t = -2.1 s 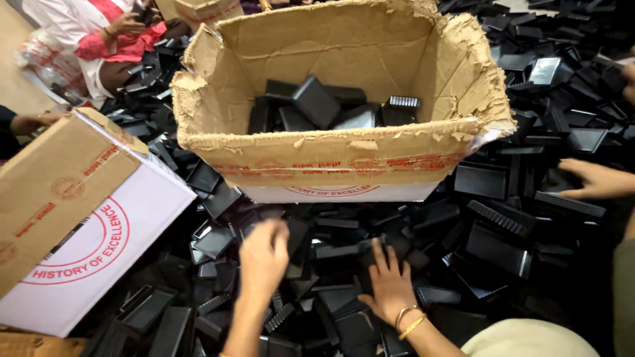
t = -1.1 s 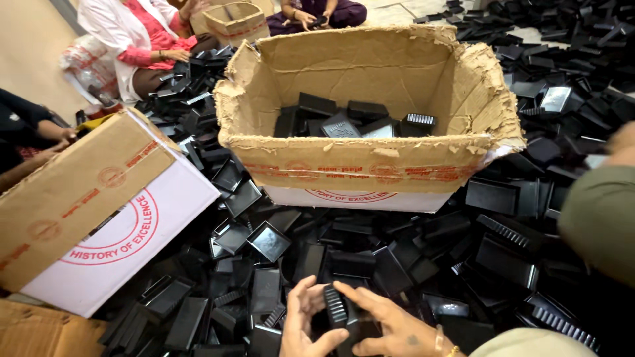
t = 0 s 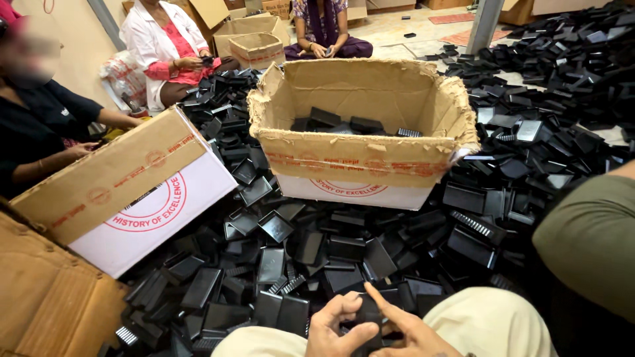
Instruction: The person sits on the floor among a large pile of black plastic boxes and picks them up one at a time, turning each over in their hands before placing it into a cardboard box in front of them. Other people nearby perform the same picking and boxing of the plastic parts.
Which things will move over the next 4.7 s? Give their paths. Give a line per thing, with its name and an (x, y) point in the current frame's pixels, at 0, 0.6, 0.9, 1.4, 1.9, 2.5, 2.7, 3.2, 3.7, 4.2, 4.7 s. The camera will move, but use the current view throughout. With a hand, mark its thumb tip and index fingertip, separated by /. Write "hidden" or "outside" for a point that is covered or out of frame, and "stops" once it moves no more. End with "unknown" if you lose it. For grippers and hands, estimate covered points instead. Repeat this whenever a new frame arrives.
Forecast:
black plastic box: (365, 317) (372, 272) (317, 76) (322, 127) stops
black plastic box: hidden hidden hidden hidden (292, 273) (313, 266) (351, 286) (352, 289) (365, 278) (386, 124) (362, 118)
left hand: (371, 331)/(363, 305) (351, 279)/(349, 261) (312, 128)/(301, 107) (315, 261)/(304, 249) (287, 260)/(278, 261) (294, 266)/(293, 258) (331, 286)/(324, 273) (347, 298)/(338, 266) (355, 290)/(340, 256) (307, 233)/(298, 226) (279, 235)/(250, 221)
right hand: (379, 356)/(371, 289) (390, 273)/(387, 256) (343, 252)/(345, 225) (345, 302)/(346, 288) (341, 311)/(361, 279) (358, 300)/(352, 252) (355, 275)/(361, 239) (355, 271)/(357, 235) (372, 253)/(378, 231) (366, 150)/(367, 135) (309, 237)/(303, 216)

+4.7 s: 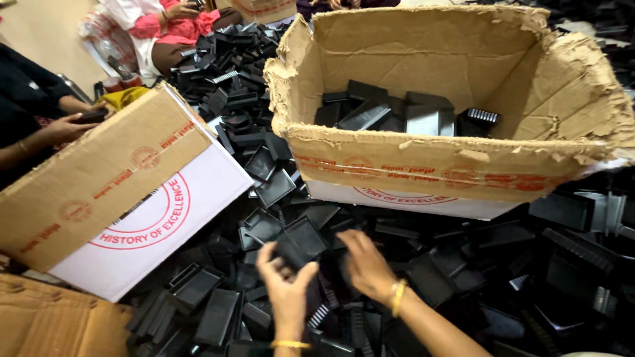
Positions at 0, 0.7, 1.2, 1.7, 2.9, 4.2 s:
black plastic box: (300, 243) (316, 273) (327, 285) (397, 317) (447, 105) (467, 99)
left hand: (313, 270)/(274, 248) (326, 303)/(302, 288) (331, 308)/(311, 295) (408, 351)/(392, 304) (330, 305)/(307, 282) (410, 341)/(395, 300)
right hand: (349, 264)/(340, 236) (366, 295)/(381, 268) outside/(382, 347) (424, 314)/(399, 297) (470, 147)/(566, 74) (412, 336)/(407, 269)

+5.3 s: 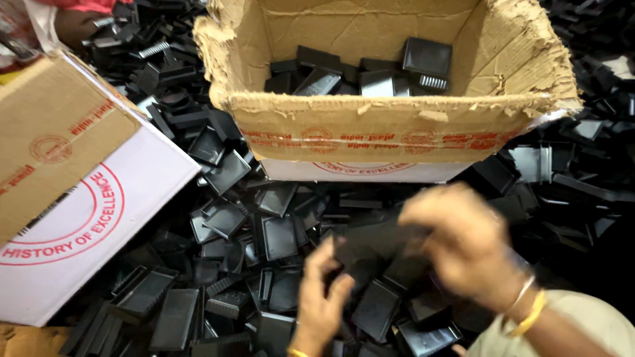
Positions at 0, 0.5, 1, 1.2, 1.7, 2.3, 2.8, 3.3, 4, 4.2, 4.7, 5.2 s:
black plastic box: (379, 243) (431, 79) (431, 79) (431, 79) (431, 79) (431, 79) (431, 79) (431, 79) (431, 79) (431, 79) (431, 79) hidden
black plastic box: hidden hidden (387, 269) (377, 273) (370, 266) (382, 253) outside (454, 56) stops
black plastic box: hidden hidden hidden hidden hidden hidden hidden hidden (316, 236) (313, 235) (351, 239) (283, 235)
black plastic box: hidden hidden hidden hidden hidden hidden hidden hidden hidden (328, 295) (373, 258) (451, 195)
left hand: (344, 282)/(330, 252) (345, 277)/(326, 245) (320, 263)/(302, 254) (315, 256)/(303, 242) (376, 300)/(358, 269) (368, 280)/(360, 246) (340, 248)/(315, 240) (347, 269)/(329, 257) (320, 240)/(305, 225) (316, 240)/(301, 225) (345, 248)/(335, 231) (279, 237)/(265, 228)
right hand: (428, 235)/(417, 220) (396, 343)/(359, 312) (404, 302)/(381, 250) (393, 302)/(380, 252) (386, 294)/(375, 232) (395, 255)/(389, 216) (474, 97)/(500, 68) (377, 279)/(379, 249) (327, 337)/(321, 316) (318, 317)/(321, 289) (337, 283)/(318, 293) (396, 231)/(439, 175)

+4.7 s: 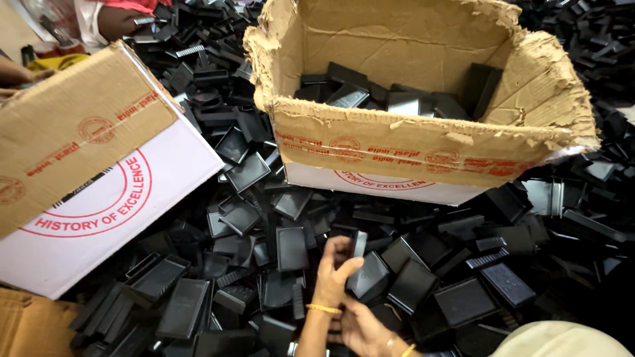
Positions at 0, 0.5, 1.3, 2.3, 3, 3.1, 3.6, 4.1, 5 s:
black plastic box: (355, 252) (290, 240) (391, 273) (462, 113) (447, 107) (447, 107) hidden hidden hidden
black plastic box: (381, 270) (466, 215) (406, 92) (406, 92) (406, 92) (406, 92) (406, 92) hidden hidden
black plastic box: (292, 248) (292, 248) (292, 248) (292, 248) (306, 244) (319, 233) (377, 248) (368, 262) (468, 25)
left hand: (353, 258)/(344, 241) (290, 239)/(277, 230) (385, 298)/(381, 264) (323, 268)/(308, 265) (288, 243)/(283, 231) (307, 243)/(304, 231) (356, 281)/(352, 255) (348, 276)/(350, 253) (305, 244)/(288, 235)
right hand: (340, 292)/(320, 300) (409, 244)/(457, 194) (408, 297)/(396, 243) (462, 165)/(478, 139) (352, 273)/(357, 256) (369, 258)/(370, 243) (396, 238)/(384, 216) (387, 257)/(373, 214) (440, 145)/(459, 124)

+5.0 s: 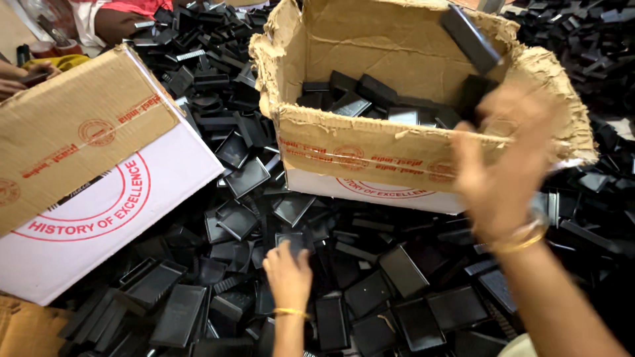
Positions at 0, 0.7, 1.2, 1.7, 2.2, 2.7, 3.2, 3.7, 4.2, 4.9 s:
black plastic box: (470, 38) (440, 105) (440, 105) (440, 105) (440, 105) (440, 105) (440, 105) (440, 105) hidden hidden
black plastic box half: hidden (260, 254) (301, 247) (348, 277) (358, 282) (371, 288) hidden hidden hidden hidden
black plastic box: hidden hidden (343, 297) (371, 301) (378, 281) (394, 280) (387, 289) (411, 271) (473, 57) (411, 104)
left hand: (303, 251)/(287, 241) (277, 258)/(250, 237) (313, 277)/(295, 230) (377, 309)/(349, 255) (395, 311)/(367, 275) (409, 320)/(366, 283) (407, 325)/(368, 286) (399, 308)/(382, 269) (285, 271)/(261, 269) (332, 328)/(341, 285)
right hand: (444, 156)/(463, 135) (333, 318)/(310, 290) (344, 315)/(351, 294) (380, 292)/(370, 266) (400, 302)/(380, 265) (424, 306)/(399, 263) (399, 311)/(386, 278) (443, 262)/(422, 245) (508, 94)/(536, 66) (382, 335)/(363, 276)

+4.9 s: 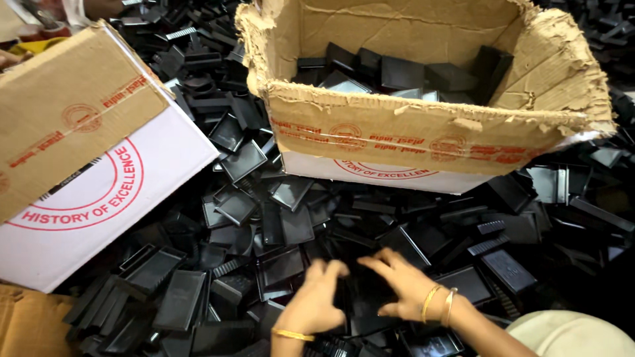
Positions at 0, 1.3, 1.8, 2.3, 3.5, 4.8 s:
black plastic box: (365, 293) (383, 253) (479, 73) (497, 84) stops
black plastic box: hidden hidden hidden (438, 248) (362, 250) (401, 271)
left hand: (332, 309)/(340, 267) (380, 300)/(355, 237) (363, 274)/(356, 257) (391, 286)/(378, 267) (375, 270)/(342, 223) (399, 302)/(394, 262)
right hand: (382, 315)/(362, 257) (384, 268)/(393, 220) (492, 151)/(483, 136) (459, 268)/(448, 247) (393, 266)/(396, 260) (400, 316)/(409, 232)

